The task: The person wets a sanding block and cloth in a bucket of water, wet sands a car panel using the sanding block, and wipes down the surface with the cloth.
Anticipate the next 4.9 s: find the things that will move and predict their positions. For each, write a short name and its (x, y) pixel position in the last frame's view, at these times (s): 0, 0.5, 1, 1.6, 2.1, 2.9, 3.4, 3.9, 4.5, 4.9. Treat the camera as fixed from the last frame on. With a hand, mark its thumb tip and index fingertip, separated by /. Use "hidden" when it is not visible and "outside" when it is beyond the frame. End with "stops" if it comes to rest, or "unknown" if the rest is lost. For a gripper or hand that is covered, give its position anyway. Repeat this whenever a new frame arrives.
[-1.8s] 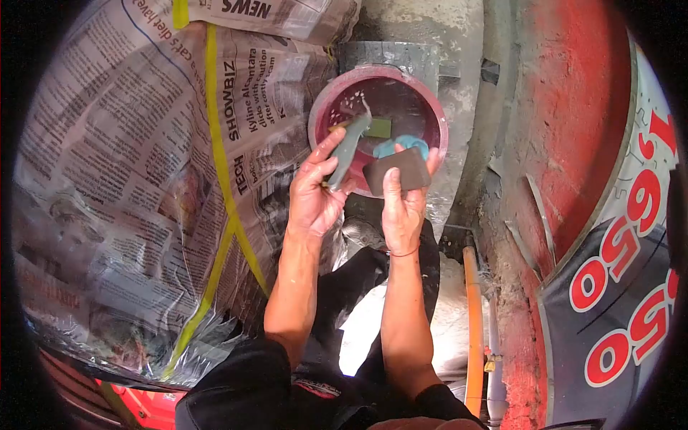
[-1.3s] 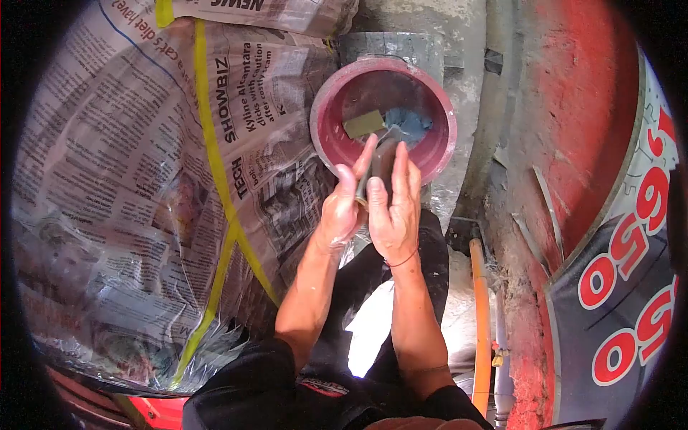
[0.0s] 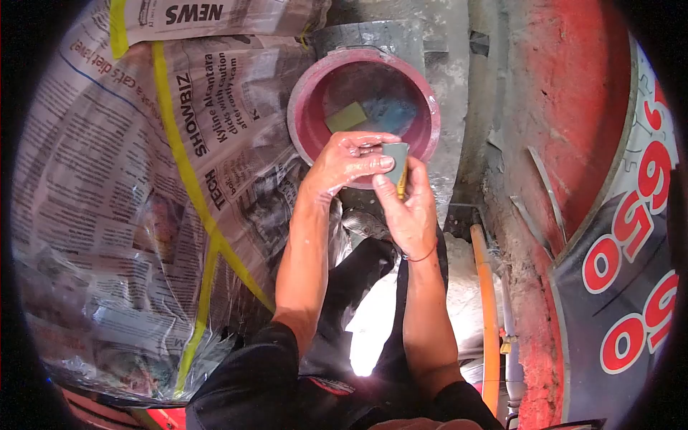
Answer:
dark brown sanding block: (396, 183) (432, 202) (341, 314) hidden hidden hidden (49, 339) (60, 328) (55, 318) (55, 318)
grey and yellow folded sandpaper: (396, 167) (439, 177) (339, 290) hidden hidden hidden (49, 340) (61, 329) (57, 318) (56, 318)
light blue cloth: (389, 114) (386, 120) (437, 192) outside (280, 367) hidden hidden hidden (74, 324) (54, 285)
left hand: (385, 156)/(392, 139) (389, 116)/(381, 122) (468, 218)/(437, 205) outside/(238, 428) (267, 372)/(270, 364) (276, 376)/(282, 374) (234, 372)/(243, 370) (268, 393)/(274, 390) (76, 328)/(68, 326) (52, 289)/(52, 287)
right hand: (376, 177)/(392, 158) (466, 178)/(433, 157) (456, 176)/(416, 170) unknown

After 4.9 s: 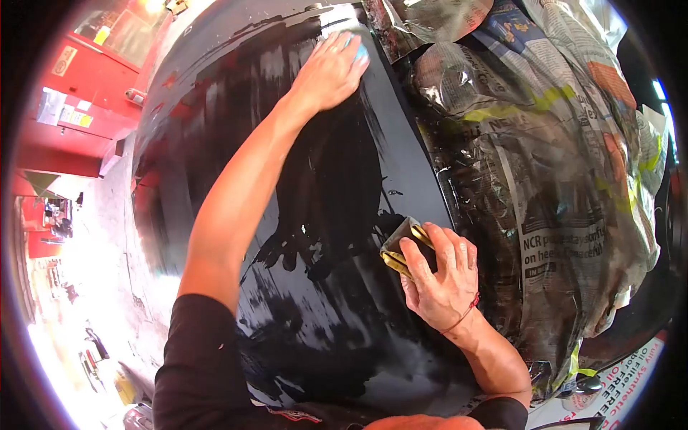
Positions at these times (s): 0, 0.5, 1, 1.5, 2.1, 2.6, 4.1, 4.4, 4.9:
dark brown sanding block: (412, 245) (419, 189) (400, 140) (383, 94) (311, 47) (293, 60) (273, 152) (264, 121) (301, 160)
grey and yellow folded sandpaper: (406, 244) (415, 190) (396, 139) (380, 94) (309, 48) (291, 60) (272, 154) (263, 122) (299, 162)
light blue cloth: (356, 51) (326, 171) (238, 127) (237, 127) (233, 125) (234, 124) (231, 125) (230, 126) (236, 128)
left hand: (363, 61)/(356, 38) (330, 200)/(330, 163) (245, 131)/(236, 115) (248, 135)/(240, 117) (243, 137)/(237, 120) (244, 135)/(238, 118) (236, 134)/(231, 117) (232, 132)/(229, 116) (261, 138)/(241, 116)
right hand: (410, 270)/(406, 241) (409, 207)/(424, 178) (384, 154)/(399, 127) (372, 114)/(389, 96) (314, 59)/(309, 46) (300, 73)/(291, 59) (285, 162)/(262, 147) (281, 135)/(257, 119) (312, 176)/(292, 155)

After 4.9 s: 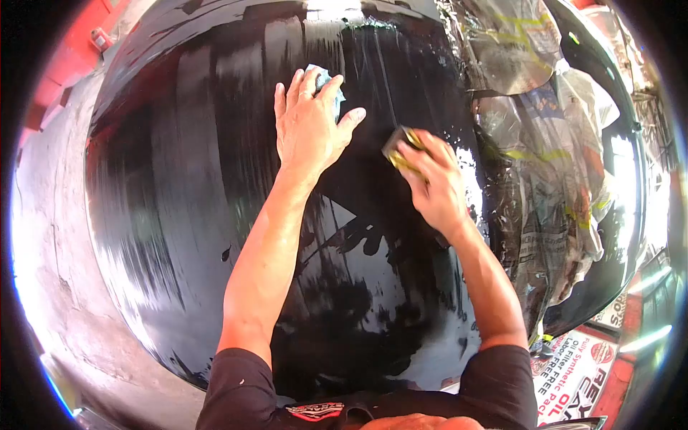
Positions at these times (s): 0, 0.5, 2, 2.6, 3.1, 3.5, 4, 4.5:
dark brown sanding block: (404, 149) (420, 158) (406, 43) (389, 50) (391, 89) (464, 99) (477, 157) (472, 130)
grey and yellow folded sandpaper: (401, 150) (416, 159) (404, 42) (387, 50) (387, 89) (461, 98) (475, 157) (468, 129)
left hand: (359, 111)/(336, 78) (342, 102)/(347, 85) (378, 128)/(356, 93) (341, 102)/(344, 84) (350, 102)/(342, 79) (358, 107)/(345, 86) stops
right hand: (406, 166)/(400, 142) (422, 179)/(414, 154) (406, 57)/(403, 43) (392, 67)/(390, 52) (394, 111)/(394, 92) (459, 109)/(462, 102) (471, 167)/(478, 152) (466, 133)/(472, 121)

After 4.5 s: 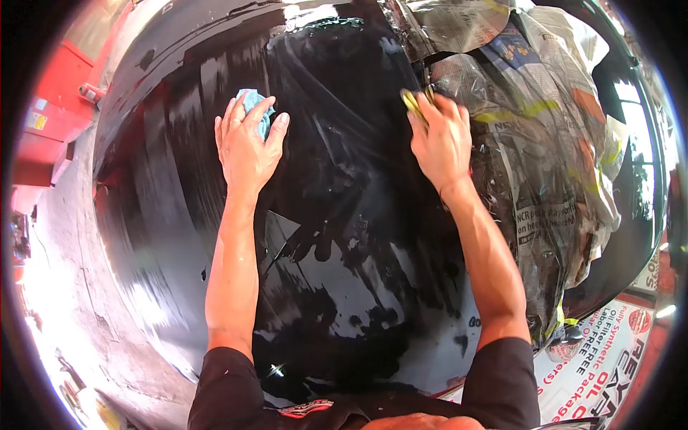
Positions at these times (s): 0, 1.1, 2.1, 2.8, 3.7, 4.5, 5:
dark brown sanding block: (419, 103) (464, 206) hidden (518, 349) (515, 351) hidden hidden
grey and yellow folded sandpaper: (415, 103) (462, 206) hidden (517, 348) (515, 351) hidden hidden
light blue cloth: (256, 111) (256, 111) (246, 112) (430, 139) (425, 342) (316, 35) (345, 190)
left hand: (284, 118)/(269, 101) (283, 118)/(268, 99) (257, 116)/(254, 93) (435, 156)/(435, 130) (420, 367)/(432, 348) (322, 40)/(313, 33) (346, 203)/(351, 185)
right hand: (412, 109)/(418, 93) (458, 221)/(461, 199) (422, 153)/(424, 139) (511, 350)/(525, 346) (512, 351)/(525, 346) (516, 346)/(520, 342) (521, 351)/(532, 342)

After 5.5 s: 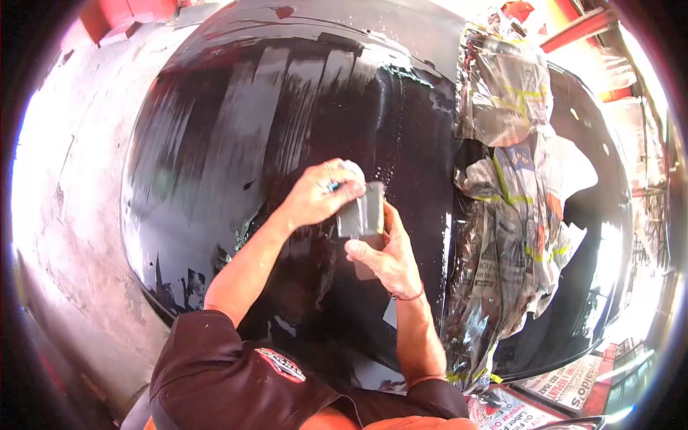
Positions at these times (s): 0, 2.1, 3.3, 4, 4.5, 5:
dark brown sanding block: (367, 239) hidden hidden (388, 344) (373, 343) (360, 345)
grey and yellow folded sandpaper: (361, 211) hidden (258, 92) (315, 326) (350, 353) (353, 356)
light blue cloth: (344, 177) hidden (233, 108) (290, 313) (337, 356) (337, 363)
left hand: (362, 190)/(362, 187) (248, 91)/(235, 91) (240, 96)/(239, 102) (311, 302)/(303, 300) (348, 354)/(355, 337) (346, 350)/(345, 350)
right hand: (349, 240)/(369, 201) (402, 190)/(396, 186) (420, 193)/(411, 186) (374, 353)/(394, 333) (364, 350)/(387, 331) (352, 358)/(370, 345)

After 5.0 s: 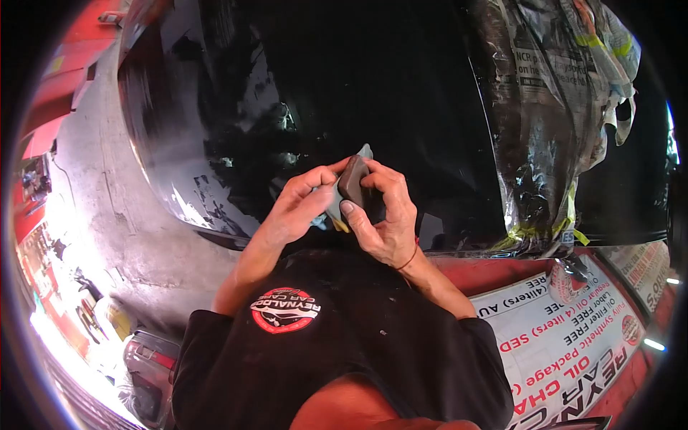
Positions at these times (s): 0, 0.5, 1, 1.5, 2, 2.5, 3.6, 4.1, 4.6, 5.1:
dark brown sanding block: (354, 182) (341, 179) (389, 155) (369, 181) (435, 123) hidden (376, 96) (346, 31) (359, 47) (334, 91)
grey and yellow folded sandpaper: (344, 199) (348, 175) (383, 156) (369, 178) (432, 123) hidden (373, 96) (342, 32) (356, 48) (332, 91)
light blue cloth: (320, 213) (319, 183) (316, 146) (339, 183) (319, 139) hidden hidden hidden hidden hidden
left hand: (324, 190)/(333, 193) (353, 200)/(342, 155) (328, 144)/(328, 120) (357, 189)/(369, 152) (337, 133)/(334, 126) (444, 128)/(419, 128) (220, 82)/(193, 76) unknown
right hand: (349, 204)/(366, 178) (339, 222)/(356, 180) (373, 178)/(384, 152) (349, 228)/(378, 180) (419, 142)/(426, 122) (408, 155)/(405, 134) (379, 108)/(368, 91) (354, 51)/(345, 33) (364, 63)/(354, 48) (334, 93)/(325, 81)

